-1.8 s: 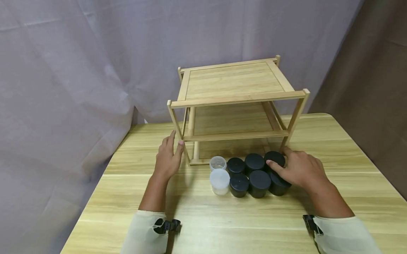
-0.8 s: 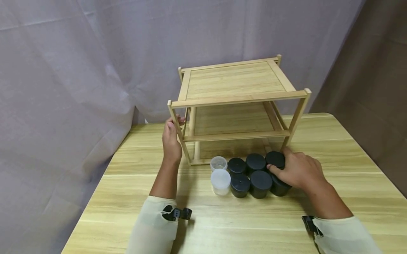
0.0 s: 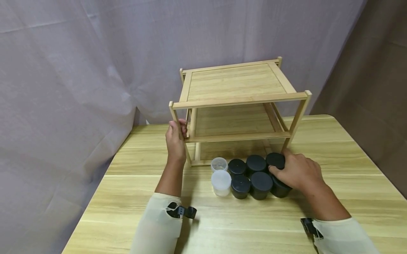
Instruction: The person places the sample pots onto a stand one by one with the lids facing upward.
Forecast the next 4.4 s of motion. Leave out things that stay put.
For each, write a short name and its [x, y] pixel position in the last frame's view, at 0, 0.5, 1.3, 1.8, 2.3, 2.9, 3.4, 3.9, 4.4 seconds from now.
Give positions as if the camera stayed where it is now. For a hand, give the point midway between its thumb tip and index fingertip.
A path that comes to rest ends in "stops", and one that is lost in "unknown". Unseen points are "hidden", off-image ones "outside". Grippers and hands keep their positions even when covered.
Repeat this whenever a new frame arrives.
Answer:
large black lidded sample pot: [275, 161] [276, 160] [277, 158] [278, 156] [278, 153] [279, 151] [277, 150] [276, 147] [275, 140]
right hand: [282, 159] [282, 158] [286, 155] [286, 152] [287, 151] [288, 149] [286, 149] [286, 146] [285, 139]

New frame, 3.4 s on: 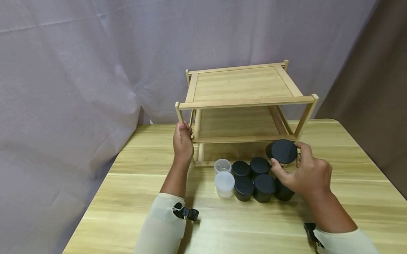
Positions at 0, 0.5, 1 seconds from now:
large black lidded sample pot: [282, 152] [282, 150] [281, 142]
right hand: [292, 152] [291, 149] [290, 142]

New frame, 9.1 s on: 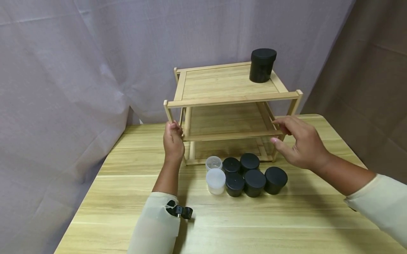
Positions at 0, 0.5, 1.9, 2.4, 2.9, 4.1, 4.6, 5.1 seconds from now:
right hand: [279, 131] [275, 144] [278, 171] [280, 176] [279, 179] [280, 178] [282, 177] [283, 171]

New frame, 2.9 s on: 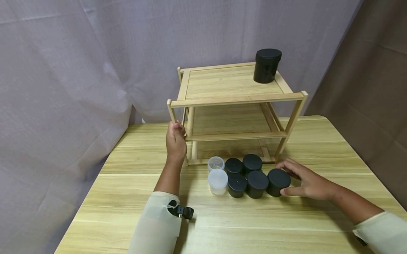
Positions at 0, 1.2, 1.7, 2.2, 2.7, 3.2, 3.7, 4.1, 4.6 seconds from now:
large black lidded sample pot: [278, 182] [278, 182] [279, 182] [281, 175] [282, 171] [284, 166] [286, 159] [286, 151] [284, 144]
right hand: [282, 180] [283, 179] [285, 178] [286, 173] [288, 168] [290, 162] [293, 155] [295, 147] [294, 136]

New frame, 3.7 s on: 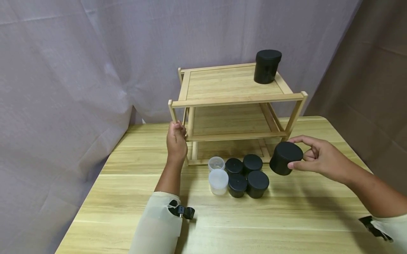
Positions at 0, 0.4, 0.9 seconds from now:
large black lidded sample pot: [286, 159] [286, 151] [284, 143]
right hand: [293, 155] [295, 147] [294, 136]

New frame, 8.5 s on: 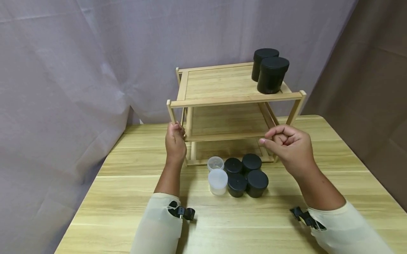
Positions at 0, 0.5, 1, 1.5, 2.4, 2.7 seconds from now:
right hand: [270, 139] [264, 146] [265, 156] [266, 158] [262, 160] [262, 161]

